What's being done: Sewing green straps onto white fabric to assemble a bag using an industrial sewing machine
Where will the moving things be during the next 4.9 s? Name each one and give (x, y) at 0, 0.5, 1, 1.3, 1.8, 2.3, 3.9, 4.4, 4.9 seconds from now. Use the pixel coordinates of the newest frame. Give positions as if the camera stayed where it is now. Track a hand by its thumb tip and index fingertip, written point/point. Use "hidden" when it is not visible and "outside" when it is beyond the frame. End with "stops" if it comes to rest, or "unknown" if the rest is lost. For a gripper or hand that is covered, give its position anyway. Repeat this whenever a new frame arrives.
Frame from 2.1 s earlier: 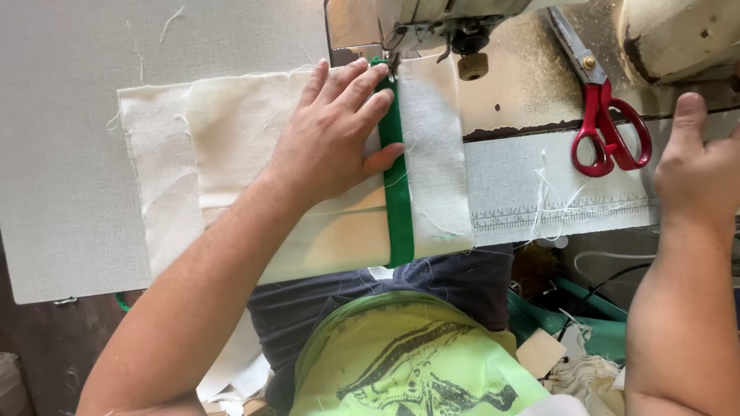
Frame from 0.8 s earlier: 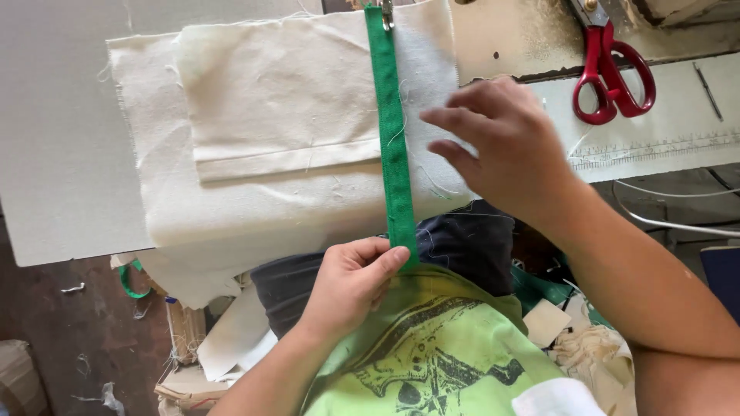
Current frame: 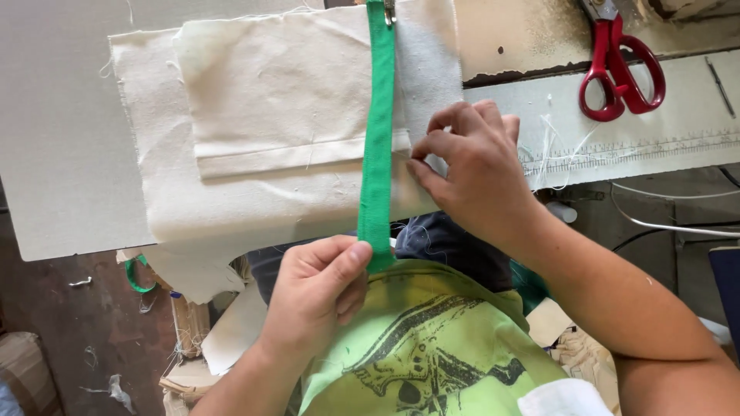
white fabric panel with pocket: (289, 129) (289, 129) (290, 129) (285, 126) (276, 93) (274, 93) hidden hidden hidden
green strap: (378, 144) (396, 132) (395, 121) (394, 112) (390, 89) (391, 93) hidden hidden hidden
red-handled scissors: (608, 38) (608, 38) (608, 38) (608, 38) (608, 38) (608, 38) (614, 38) outside outside
left hand: (364, 250)/(377, 263) (412, 255)/(411, 256) (403, 130)/(389, 74) (401, 131)/(383, 64) (392, 71)/outside (396, 96)/(377, 46) unknown
right hand: (407, 164)/(418, 158) (418, 193)/(405, 185) (413, 190)/(405, 185) (413, 188)/(401, 167) (404, 137)/(393, 112) (413, 167)/(393, 149) (609, 79)/(620, 74) (651, 26)/(658, 27) (578, 16)/(620, 10)

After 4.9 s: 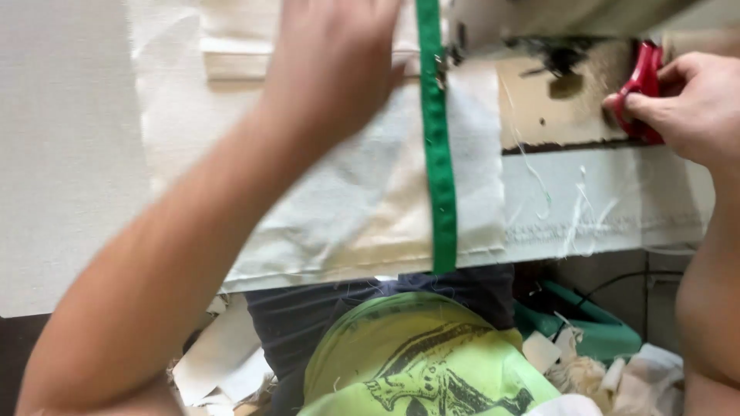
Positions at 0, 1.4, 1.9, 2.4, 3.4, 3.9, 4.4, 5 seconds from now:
white fabric panel with pocket: hidden (334, 61) (323, 111) stops
green strap: hidden (447, 120) (440, 152) stops
red-handled scissors: (644, 64) (652, 93) stops
metal ruler: hidden hidden outside (644, 275) (427, 284) (427, 282) (424, 282) (425, 276)
thin marking pen refill: (738, 176) (738, 176) (738, 176) (738, 176) hidden hidden (646, 154) (488, 126)
right hand: (605, 94)/(644, 95) (480, 180)/(472, 149) outside (591, 344)/(585, 335) unknown

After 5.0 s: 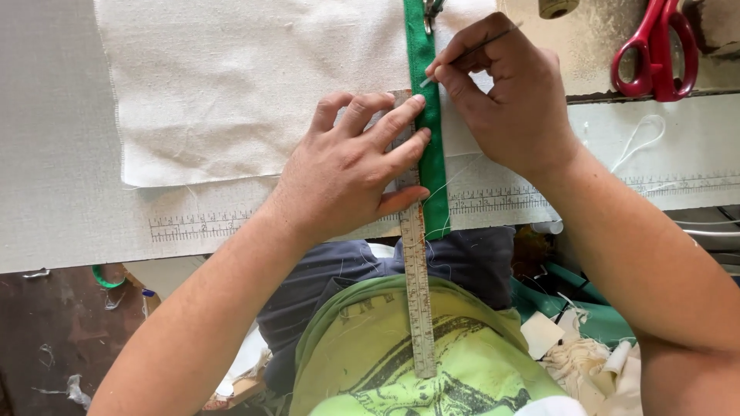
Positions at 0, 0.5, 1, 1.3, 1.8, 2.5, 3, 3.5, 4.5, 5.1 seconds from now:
metal ruler: (413, 237) (410, 238) (411, 231) (412, 233) (412, 234) (408, 241) (408, 238) (408, 232) (419, 231) (561, 151)
thin marking pen refill: (472, 52) (538, 100) hidden hidden hidden (656, 28) (460, 74) (456, 68) outside outside
left hand: (429, 191)/(421, 136) (426, 191)/(418, 136) (427, 191)/(422, 135) (430, 185)/(423, 133) (428, 189)/(424, 137) (425, 197)/(421, 140) (425, 191)/(419, 135) (427, 187)/(419, 134) (430, 187)/(419, 123) (402, 167)/(384, 103)
right hand: (439, 67)/(450, 61) (488, 115)/(484, 91) (450, 260)/(445, 249) (395, 269)/(416, 271) (404, 272)/(393, 266) (583, 61)/(589, 74) (442, 74)/(441, 81) (436, 67)/(439, 74) outside (497, 283)/(489, 291)

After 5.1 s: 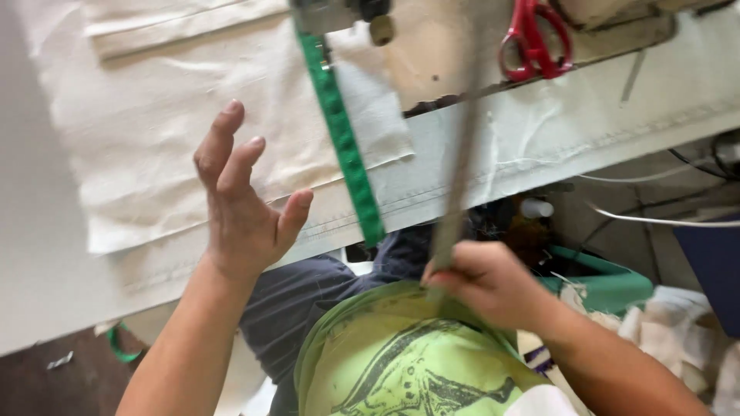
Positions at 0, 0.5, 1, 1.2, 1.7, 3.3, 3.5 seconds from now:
white fabric panel with pocket: (220, 98) (220, 98) (207, 100) (209, 99) (207, 98) (192, 63) (194, 55)
green strap: (335, 116) (335, 116) (324, 115) (327, 117) (324, 110) (314, 90) (315, 84)
metal ruler: (465, 144) (719, 71) hidden hidden hidden hidden hidden
left hand: (305, 193)/(268, 146) (340, 162)/(320, 113) (342, 158)/(319, 120) (346, 158)/(318, 117) (348, 160)/(323, 105) (326, 94)/(302, 20) (325, 91)/(300, 21)
right hand: (443, 276)/(437, 285) (714, 112)/(703, 137) unknown

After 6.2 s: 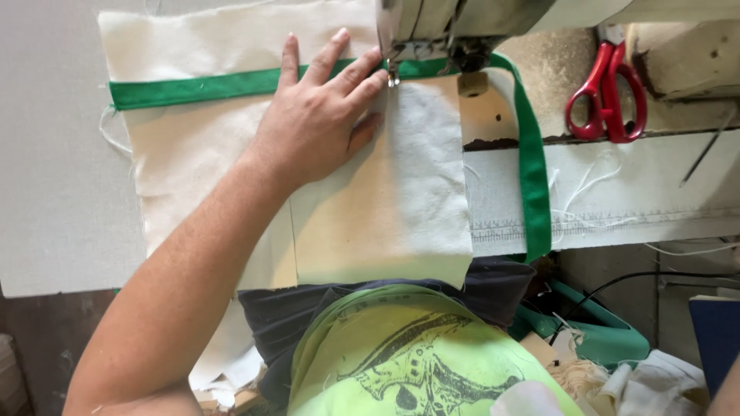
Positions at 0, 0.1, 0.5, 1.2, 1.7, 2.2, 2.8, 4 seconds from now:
white fabric panel with pocket: (295, 150) (293, 147) (297, 159) (468, 185) (486, 170) (485, 162) (492, 171) (482, 125)
green strap: (335, 75) (332, 72) (345, 74) (376, 182) (394, 174) (395, 171) (391, 174) (393, 138)
left hand: (379, 115)/(385, 70) (377, 114)/(384, 69) (334, 77)/(344, 49) (390, 193)/(391, 115) (413, 226)/(389, 132) (418, 230)/(392, 136) (394, 216)/(379, 230) (416, 204)/(402, 108)

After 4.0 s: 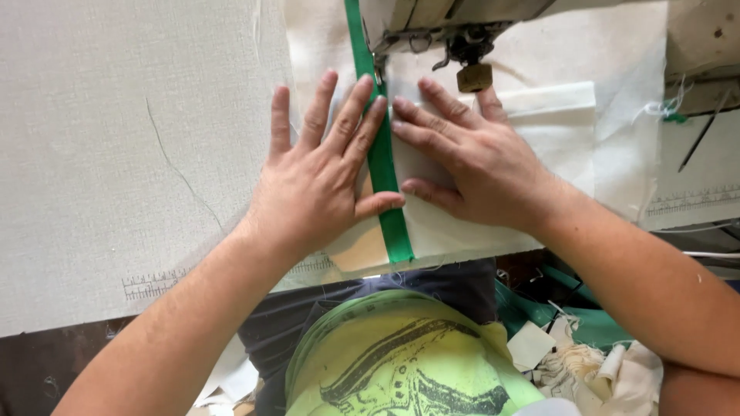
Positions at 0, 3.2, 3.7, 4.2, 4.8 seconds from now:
white fabric panel with pocket: (474, 116) outside outside outside (95, 202)
green strap: (379, 133) outside outside (20, 43) (217, 252)
red-handled scissors: (608, 40) (608, 40) (608, 40) (608, 40) (557, 190)
left hand: (407, 203)/(387, 100) outside (375, 5)/outside (170, 19)/(58, 27) (313, 209)/(264, 132)

